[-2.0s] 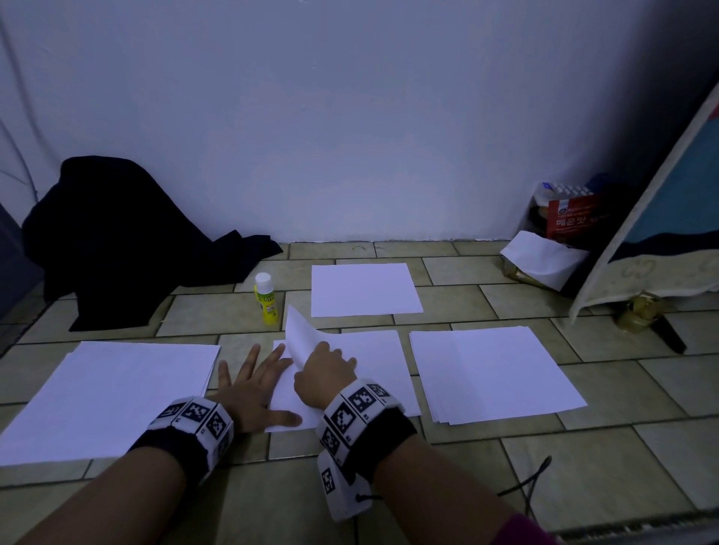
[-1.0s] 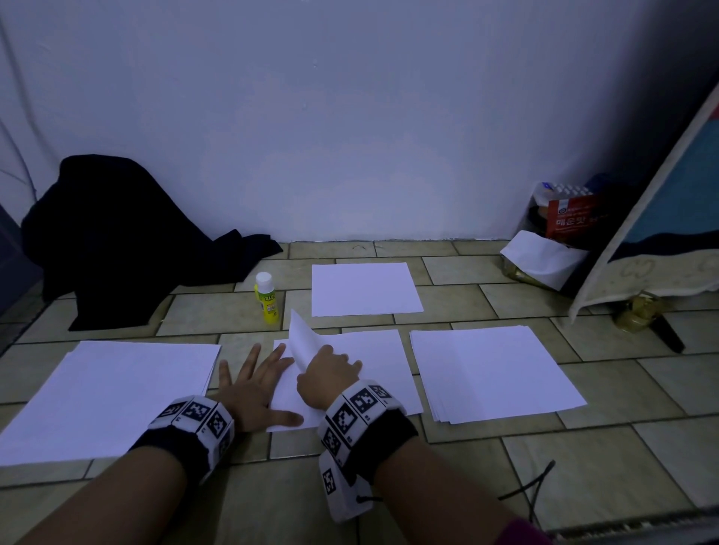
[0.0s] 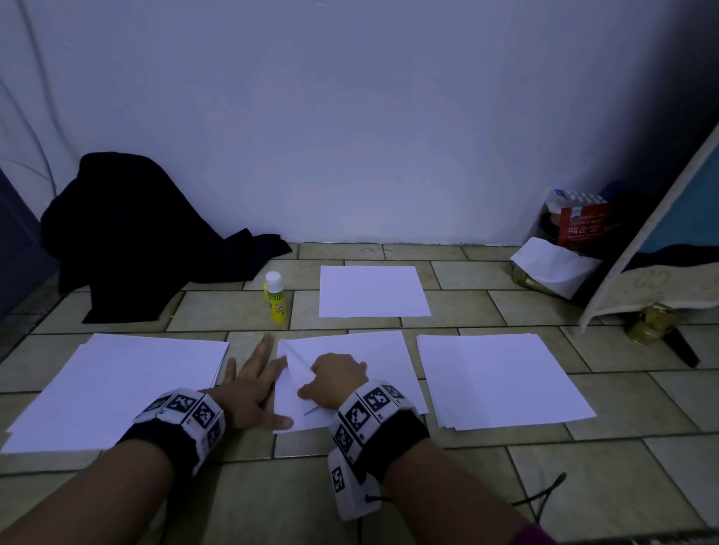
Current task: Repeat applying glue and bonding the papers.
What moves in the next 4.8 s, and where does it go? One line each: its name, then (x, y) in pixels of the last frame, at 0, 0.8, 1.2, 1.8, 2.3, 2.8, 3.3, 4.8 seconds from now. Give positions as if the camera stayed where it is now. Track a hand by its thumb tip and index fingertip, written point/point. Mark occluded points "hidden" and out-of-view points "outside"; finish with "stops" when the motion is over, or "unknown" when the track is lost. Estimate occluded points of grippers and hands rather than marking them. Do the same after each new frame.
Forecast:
white paper sheets, glued pair: (365, 369) (359, 370) (358, 371) (357, 372) (359, 372) (358, 372) (358, 372) (337, 380)
left hand: (298, 422)/(285, 349) (281, 418)/(273, 345) (278, 419)/(282, 350) (276, 417)/(281, 352) (281, 424)/(280, 350) (278, 408)/(280, 347) (273, 386)/(278, 347) (282, 433)/(281, 346)
right hand: (304, 391)/(317, 375) (300, 399)/(319, 371) (304, 420)/(311, 365) (309, 419)/(313, 369) (311, 419)/(314, 373) (311, 421)/(313, 373) (309, 420)/(312, 372) (349, 403)/(387, 327)

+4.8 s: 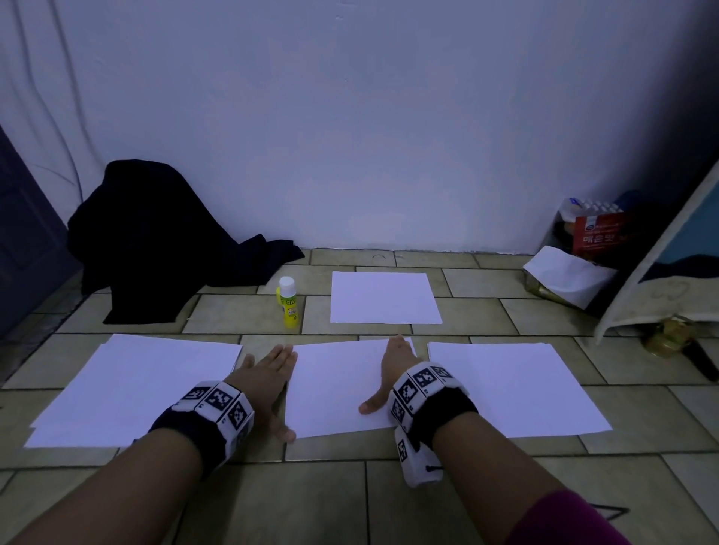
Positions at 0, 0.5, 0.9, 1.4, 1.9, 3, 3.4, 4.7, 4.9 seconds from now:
white paper sheets, glued pair: (347, 385) (341, 409) (332, 417) (335, 414) (340, 410) (337, 383) (335, 385) (349, 418) (348, 417)
left hand: (293, 437)/(293, 350) (328, 403)/(320, 376) (312, 418)/(310, 357) (313, 426)/(301, 344) (306, 422)/(301, 346) (313, 429)/(289, 348) (313, 403)/(289, 352) (328, 410)/(304, 349) (311, 373)/(302, 353)
right hand: (359, 409)/(398, 334) (358, 388)/(360, 364) (305, 405)/(321, 370) (304, 414)/(315, 348) (348, 405)/(376, 349) (352, 387)/(364, 334) (357, 391)/(385, 342) (354, 395)/(370, 341) (357, 394)/(362, 352)

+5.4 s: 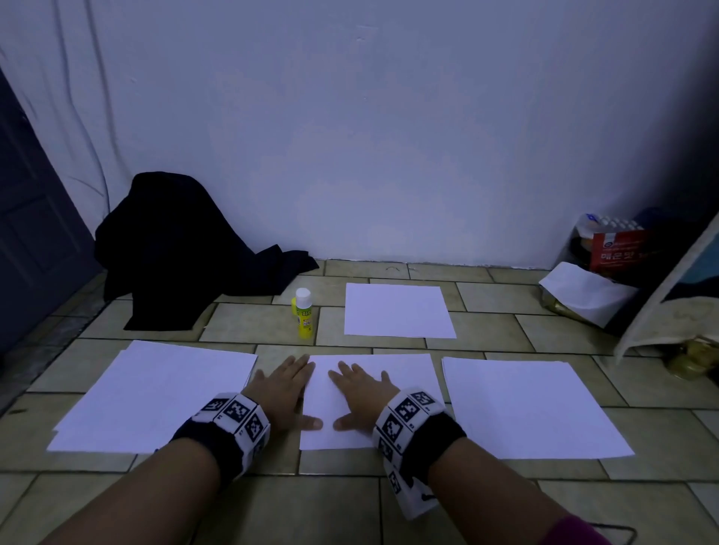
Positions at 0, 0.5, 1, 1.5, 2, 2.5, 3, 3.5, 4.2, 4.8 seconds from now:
white paper sheets, glued pair: (368, 399) (369, 399) (369, 400) (370, 400) (374, 395) (406, 307) (394, 303) (392, 306) (398, 307) (398, 307)
left hand: (320, 423)/(312, 356) (308, 451)/(313, 361) (306, 455)/(309, 360) (307, 455)/(309, 361) (308, 455)/(308, 360) (320, 458)/(306, 361) (329, 448)/(309, 361) (318, 444)/(309, 362) (326, 450)/(307, 361) (316, 438)/(304, 358)
right hand: (335, 424)/(331, 367) (421, 438)/(411, 349) (418, 441)/(413, 335) (422, 439)/(413, 334) (414, 401)/(405, 376) (458, 321)/(446, 300) (438, 307)/(428, 296) (440, 311)/(427, 308) (401, 343)/(435, 330) (418, 448)/(466, 369)

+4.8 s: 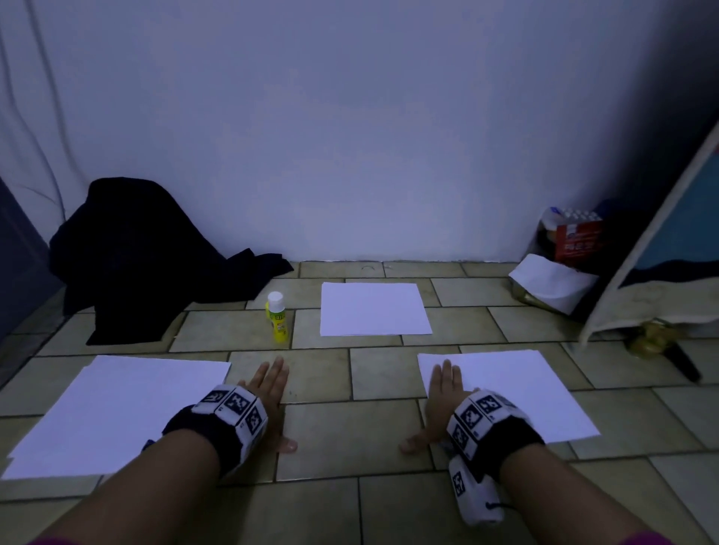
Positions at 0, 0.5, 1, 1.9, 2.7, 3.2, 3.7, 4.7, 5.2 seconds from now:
yellow glue stick: (277, 317) (277, 317) (277, 317) (277, 317) (277, 317) (278, 317) (340, 311) (383, 362) (402, 338)
white paper sheet: (117, 410) (117, 410) (132, 409) (294, 396) (324, 402) (316, 402) (320, 399) (331, 398) (326, 421)
left hand: (295, 443)/(280, 363) (286, 454)/(277, 378) (195, 442)/(177, 393) (364, 420)/(338, 391) (320, 424)/(333, 373) (314, 425)/(316, 402) (326, 419)/(334, 373) (339, 415)/(341, 372) (326, 416)/(323, 380)

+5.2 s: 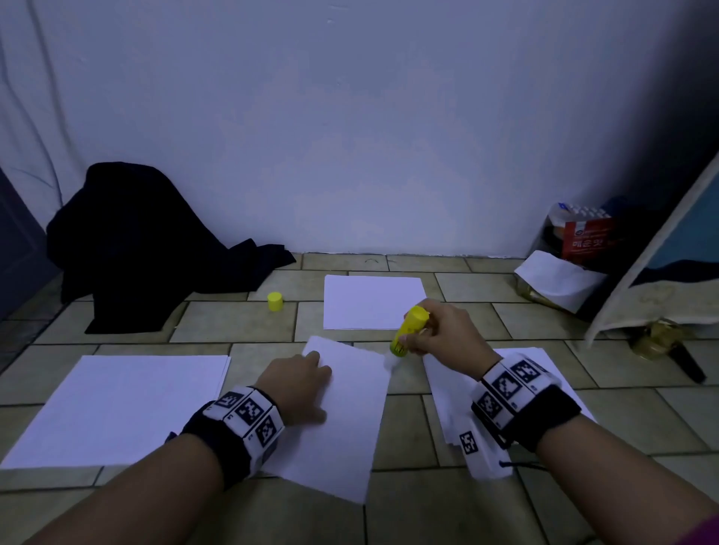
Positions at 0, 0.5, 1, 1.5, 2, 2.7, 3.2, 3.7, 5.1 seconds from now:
yellow glue stick: (408, 334) (354, 317) (354, 348) (416, 397) (387, 332) (374, 358) (396, 360) (365, 330) (420, 388)
white paper sheet: (329, 416) (336, 411) (340, 415) (350, 422) (339, 417) (332, 416) (328, 431) (347, 424) (353, 421)
left hand: (328, 411)/(326, 374) (334, 417)/(329, 375) (332, 413)/(327, 371) (327, 408)/(324, 379) (338, 416)/(352, 377) (340, 413)/(342, 376) (321, 421)/(328, 376) (314, 414)/(318, 377) (303, 391)/(323, 363)
right hand: (402, 339)/(409, 325) (351, 319)/(357, 304) (356, 352)/(351, 334) (416, 401)/(404, 383) (384, 333)/(388, 320) (373, 362)/(370, 344) (391, 363)/(391, 348) (360, 330)/(364, 315) (420, 390)/(418, 372)

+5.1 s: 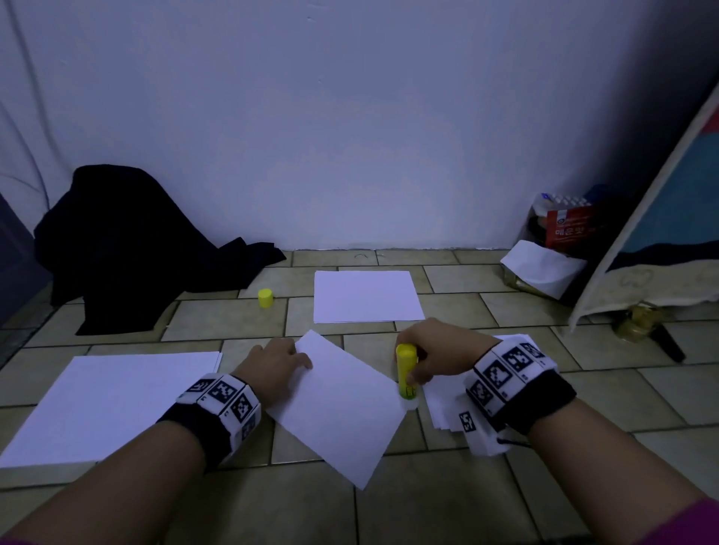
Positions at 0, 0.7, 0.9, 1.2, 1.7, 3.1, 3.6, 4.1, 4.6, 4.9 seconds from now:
yellow glue stick: (407, 374) (320, 307) (299, 304) (275, 302) stops
white paper sheet: (338, 405) (327, 388) (313, 380) stops
white paper sheet: (472, 388) (472, 388) (472, 388) (472, 388) (472, 388) (492, 331) (349, 350) (348, 354) stops
left hand: (294, 383)/(314, 356) (305, 404)/(281, 356) (306, 399)/(283, 354) (303, 414)/(280, 355) (312, 405)/(278, 357) (313, 423)/(283, 360) (300, 421)/(283, 360) stops
right hand: (407, 376)/(405, 360) (312, 321)/(315, 311) (294, 320)/(302, 303) (274, 310)/(275, 295) (275, 311)/(289, 287) (499, 348)/(499, 343) (325, 377)/(349, 333) (315, 381)/(341, 345) (309, 383)/(340, 344) (307, 381)/(339, 344)

